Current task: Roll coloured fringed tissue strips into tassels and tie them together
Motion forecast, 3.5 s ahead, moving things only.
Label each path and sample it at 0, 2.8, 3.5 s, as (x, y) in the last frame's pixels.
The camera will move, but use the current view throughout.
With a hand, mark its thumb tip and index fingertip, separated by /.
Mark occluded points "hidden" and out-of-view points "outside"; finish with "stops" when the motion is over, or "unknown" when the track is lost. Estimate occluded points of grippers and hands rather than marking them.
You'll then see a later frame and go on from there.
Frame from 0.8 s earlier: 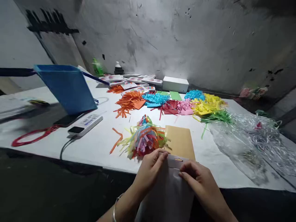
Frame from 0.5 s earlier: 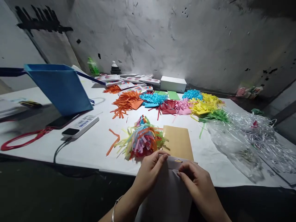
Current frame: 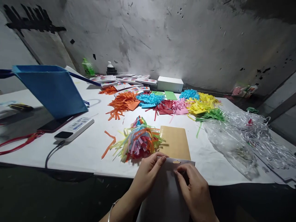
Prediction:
white printed packaging box: (166, 191) (105, 144) (99, 142)
multicoloured tissue tassel bundle: (139, 140) (141, 136) (128, 164)
left hand: (166, 156)/(169, 161) (106, 165)/(115, 152) (104, 154)/(111, 143)
right hand: (179, 171)/(176, 173) (131, 139)/(133, 128) (134, 178)/(119, 174)

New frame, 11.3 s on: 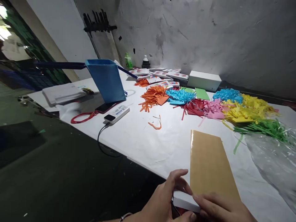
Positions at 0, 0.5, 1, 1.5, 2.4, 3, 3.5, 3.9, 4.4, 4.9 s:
white printed packaging box: (185, 202) (195, 202) (207, 209) (209, 211) (174, 188) (200, 200) (206, 206) stops
tan glossy sticker sheet: (211, 165) (211, 165) (211, 165) (211, 165) (210, 171) (206, 162) stops
left hand: (192, 221)/(187, 172) (187, 202)/(189, 194) (201, 208)/(204, 214) (207, 212)/(207, 215) (169, 162)/(170, 166) (206, 171)/(206, 172) (217, 181)/(213, 179) stops

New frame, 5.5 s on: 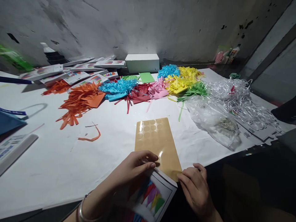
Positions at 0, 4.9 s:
tan glossy sticker sheet: (157, 146) (170, 98)
green fringed tissue stack: (195, 91) (199, 86)
left hand: (157, 164)/(158, 162) (201, 96)/(201, 94)
right hand: (185, 177)/(178, 177) (242, 127)/(235, 127)

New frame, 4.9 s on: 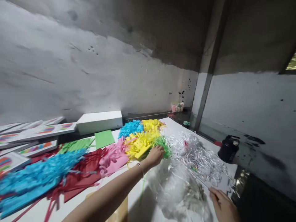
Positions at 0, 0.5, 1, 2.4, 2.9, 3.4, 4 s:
green fringed tissue stack: (162, 147) (163, 146) (156, 142) outside outside outside outside
left hand: (167, 158)/(167, 155) (164, 157)/(165, 153) (156, 132)/(155, 130) (121, 217)/(124, 218) (121, 221)/outside (114, 221)/(130, 202) outside
right hand: (210, 192)/(206, 191) (197, 192)/(194, 193) (200, 181)/(198, 182) outside (133, 207)/(131, 214) (139, 199)/(129, 203) (158, 192)/(158, 193)

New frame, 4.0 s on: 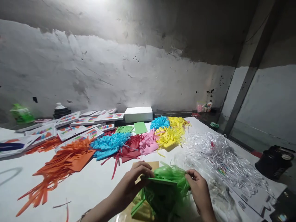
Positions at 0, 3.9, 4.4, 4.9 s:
tan glossy sticker sheet: (139, 194) (139, 194) (159, 196) (158, 203)
green fringed tissue stack: (164, 188) (186, 138) stops
thin bunch of green fringed tissue: hidden (179, 211) outside outside
left hand: (148, 177)/(150, 180) (174, 216)/(185, 203) (160, 219)/(158, 189) outside

